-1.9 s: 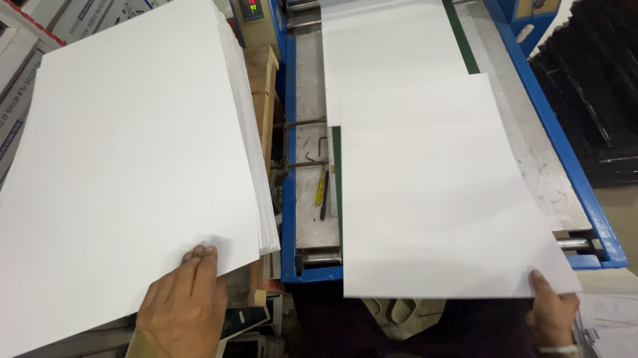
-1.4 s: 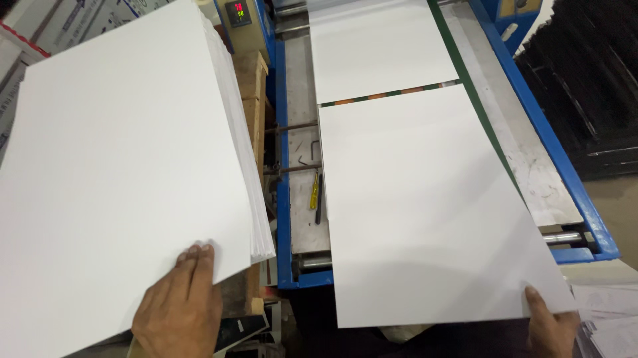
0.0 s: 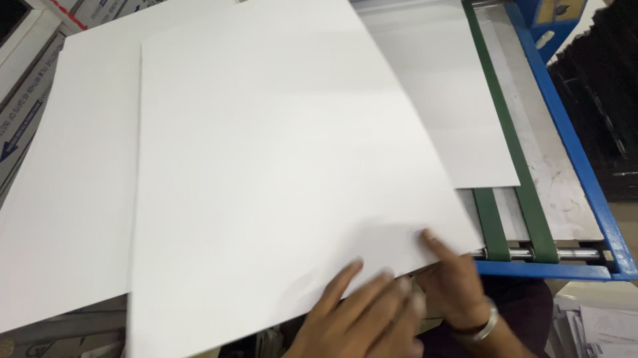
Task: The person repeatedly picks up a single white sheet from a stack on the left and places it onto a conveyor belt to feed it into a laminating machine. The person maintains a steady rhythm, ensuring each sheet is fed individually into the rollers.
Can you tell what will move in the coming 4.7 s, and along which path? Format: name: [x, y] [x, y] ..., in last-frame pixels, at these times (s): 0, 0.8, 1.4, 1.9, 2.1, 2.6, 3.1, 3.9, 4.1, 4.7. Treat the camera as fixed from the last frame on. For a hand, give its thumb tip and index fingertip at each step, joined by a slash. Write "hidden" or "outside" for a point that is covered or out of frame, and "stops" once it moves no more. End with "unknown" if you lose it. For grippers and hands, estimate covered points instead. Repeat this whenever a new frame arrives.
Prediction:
white paper sheet: [284, 159] [432, 171] [429, 185] [420, 163] [421, 148] [437, 76] stops
white paper sheet: [80, 169] [80, 169] [159, 140] [158, 144] [158, 145] [161, 128] [163, 124] [162, 161] [157, 163] [221, 168]
left hand: [385, 320]/[382, 279] [287, 285]/[271, 247] [230, 255]/[224, 224] [222, 257]/[226, 236] [219, 259]/[223, 237] [209, 275]/[206, 248] [215, 272]/[215, 238] [227, 255]/[218, 223] [225, 256]/[218, 222] [315, 254]/[313, 223]
right hand: [429, 236]/[424, 221] [539, 257]/[551, 248] [537, 307]/[547, 297] [530, 256]/[544, 255] [518, 242]/[521, 240] [514, 272]/[505, 272] [511, 279]/[503, 282] [486, 264]/[484, 263] [486, 264]/[483, 262] [412, 258]/[391, 237]

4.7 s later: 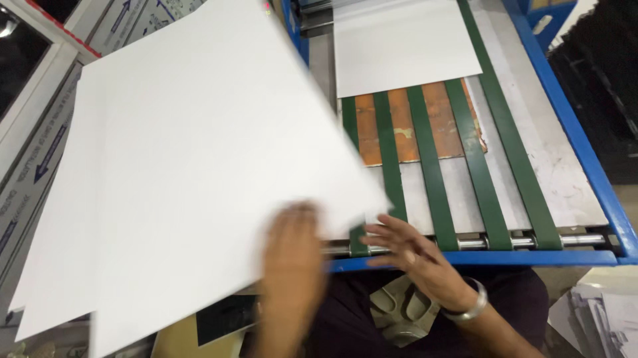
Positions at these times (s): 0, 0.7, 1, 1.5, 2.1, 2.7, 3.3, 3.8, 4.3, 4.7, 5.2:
white paper sheet: [214, 159] [387, 133] [393, 105] [326, 17] [326, 17] [326, 17] [326, 17] [326, 17] [326, 17] hidden hidden
white paper sheet: [65, 209] [65, 209] [148, 137] [134, 140] [214, 144] [409, 125] [399, 156] [393, 132] [309, 26] stops
white paper sheet: hidden hidden hidden hidden [80, 180] [80, 180] [146, 134] [134, 142] [111, 145] [191, 148] [398, 128]
left hand: [310, 240]/[307, 210] [208, 240]/[209, 220] [213, 259]/[214, 229] [180, 257]/[183, 227] [373, 277]/[358, 238] [213, 237]/[212, 222] [202, 252]/[200, 228] [212, 258]/[205, 226] [104, 218]/[107, 205] [362, 274]/[347, 231] [218, 239]/[215, 220]
right hand: [407, 242]/[387, 224] [512, 226]/[532, 224] [495, 176]/[511, 178] [472, 206]/[473, 204] [411, 202]/[402, 192] [517, 200]/[529, 199] [513, 253]/[514, 258] [494, 207]/[494, 208] [458, 218]/[451, 210] [382, 207]/[376, 195] [512, 197]/[526, 193]

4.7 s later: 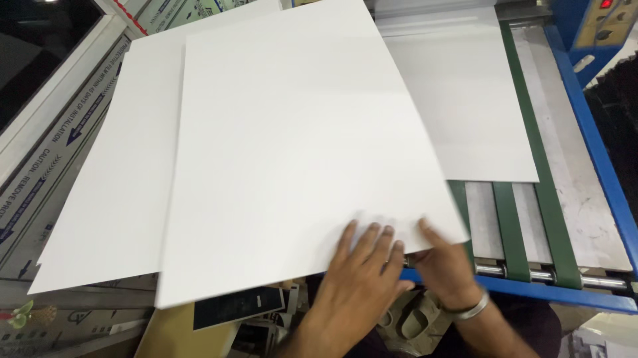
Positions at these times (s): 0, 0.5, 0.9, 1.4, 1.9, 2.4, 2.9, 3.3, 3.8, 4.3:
white paper sheet: [299, 144] [459, 147] [464, 182] [471, 194] [458, 163] [442, 55] stops
white paper sheet: [120, 164] [120, 164] [202, 132] [198, 129] [188, 137] [176, 133] [286, 162] [415, 150] [463, 174] [452, 217]
white paper sheet: hidden hidden hidden hidden hidden hidden [179, 136] [179, 136] [179, 136] [190, 128]
left hand: [409, 288]/[397, 244] [260, 236]/[259, 216] [257, 248]/[257, 220] [251, 251]/[253, 222] [256, 258]/[256, 220] [194, 213]/[196, 200] [404, 296]/[390, 247] [257, 240]/[256, 207] [249, 236]/[242, 207] [239, 239]/[239, 214]
right hand: [424, 223]/[414, 211] [546, 228]/[559, 227] [553, 288]/[559, 284] [546, 307]/[553, 307] [530, 245]/[531, 243] [509, 257]/[504, 252] [420, 234]/[407, 221] [514, 227]/[526, 217] [551, 262]/[564, 256] [546, 324]/[553, 321]

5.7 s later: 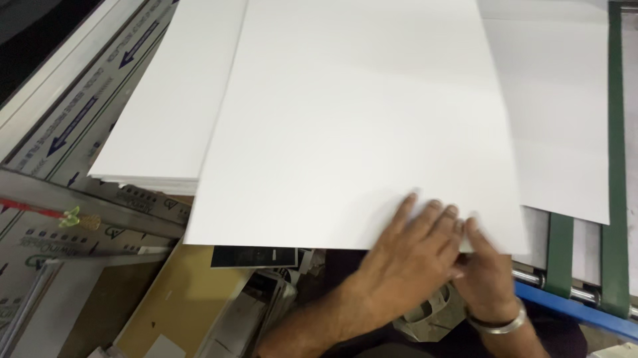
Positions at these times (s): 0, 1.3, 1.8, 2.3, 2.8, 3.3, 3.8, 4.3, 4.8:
white paper sheet: [359, 114] [525, 190] [527, 197] [540, 165] [587, 22] stops
white paper sheet: [174, 94] [253, 74] [255, 69] [255, 71] [254, 60] [417, 119] [570, 169] [554, 192] [560, 178]
white paper sheet: hidden hidden hidden hidden hidden [228, 70] [262, 65] stops
left hand: [448, 252]/[450, 216] [294, 195]/[292, 165] [283, 196]/[285, 170] [276, 210]/[278, 176] [242, 170]/[245, 155] [413, 274]/[403, 216] [294, 189]/[290, 158] [286, 196]/[293, 162] [280, 202]/[287, 169]
right hand: [475, 221]/[459, 196] [588, 312]/[609, 312] [571, 319]/[570, 325] [560, 275]/[550, 277] [515, 269]/[504, 255] [506, 232]/[498, 226] [610, 285]/[629, 285] [590, 357]/[595, 356] [585, 320]/[586, 327]

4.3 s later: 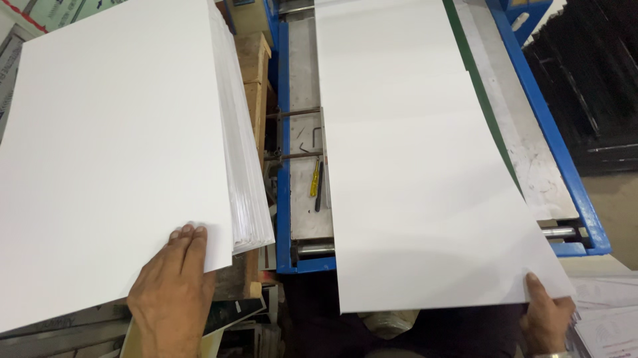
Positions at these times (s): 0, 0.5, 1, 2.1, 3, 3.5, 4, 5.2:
white paper sheet: [424, 187] [425, 173] [391, 29] [391, 29] [391, 29] [391, 29] [391, 29] hidden
white paper sheet: [115, 154] [117, 150] [115, 152] [275, 179] [437, 186] [425, 170] [396, 22] [396, 22]
white paper sheet: hidden hidden hidden [49, 190] [118, 145] [120, 148] [114, 147] [274, 167]
left hand: [210, 267]/[200, 232] [207, 275]/[198, 240] [206, 284]/[196, 241] [358, 320]/[329, 270] [202, 253]/[197, 231] [204, 262]/[197, 235] [206, 266]/[196, 234] [357, 302]/[329, 246]
right hand: [531, 275]/[535, 272] [516, 245]/[520, 250] [492, 229]/[485, 229] [425, 212]/[414, 205] [540, 280]/[542, 276] [521, 241]/[524, 245] [492, 222]/[487, 226] [405, 216]/[396, 206]

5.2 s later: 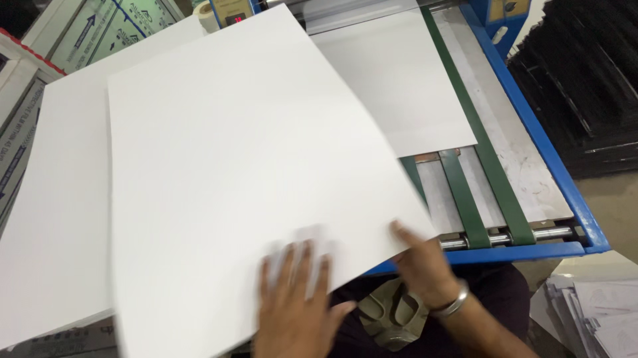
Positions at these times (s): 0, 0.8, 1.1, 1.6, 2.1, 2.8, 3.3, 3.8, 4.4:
white paper sheet: [254, 174] [413, 173] [395, 181] [378, 154] [365, 105] stops
white paper sheet: [65, 199] [134, 160] [129, 167] [132, 165] [134, 169] [124, 160] [250, 177] [410, 152] [405, 171]
white paper sheet: hidden hidden hidden hidden hidden hidden [75, 199] [75, 199] [131, 163]
left hand: [351, 306]/[322, 254] [204, 261]/[196, 244] [195, 267]/[192, 247] [207, 267]/[198, 246] [210, 281]/[198, 246] [136, 255]/[132, 236] [340, 313]/[310, 267] [210, 265]/[196, 238] [202, 264]/[199, 239]
right hand: [396, 224]/[390, 215] [539, 262]/[543, 256] [532, 286]/[535, 283] [501, 218]/[510, 216] [482, 209]/[479, 209] [439, 221]/[429, 212] [403, 211]/[402, 198] [511, 216]/[521, 210] [512, 245]/[519, 237]

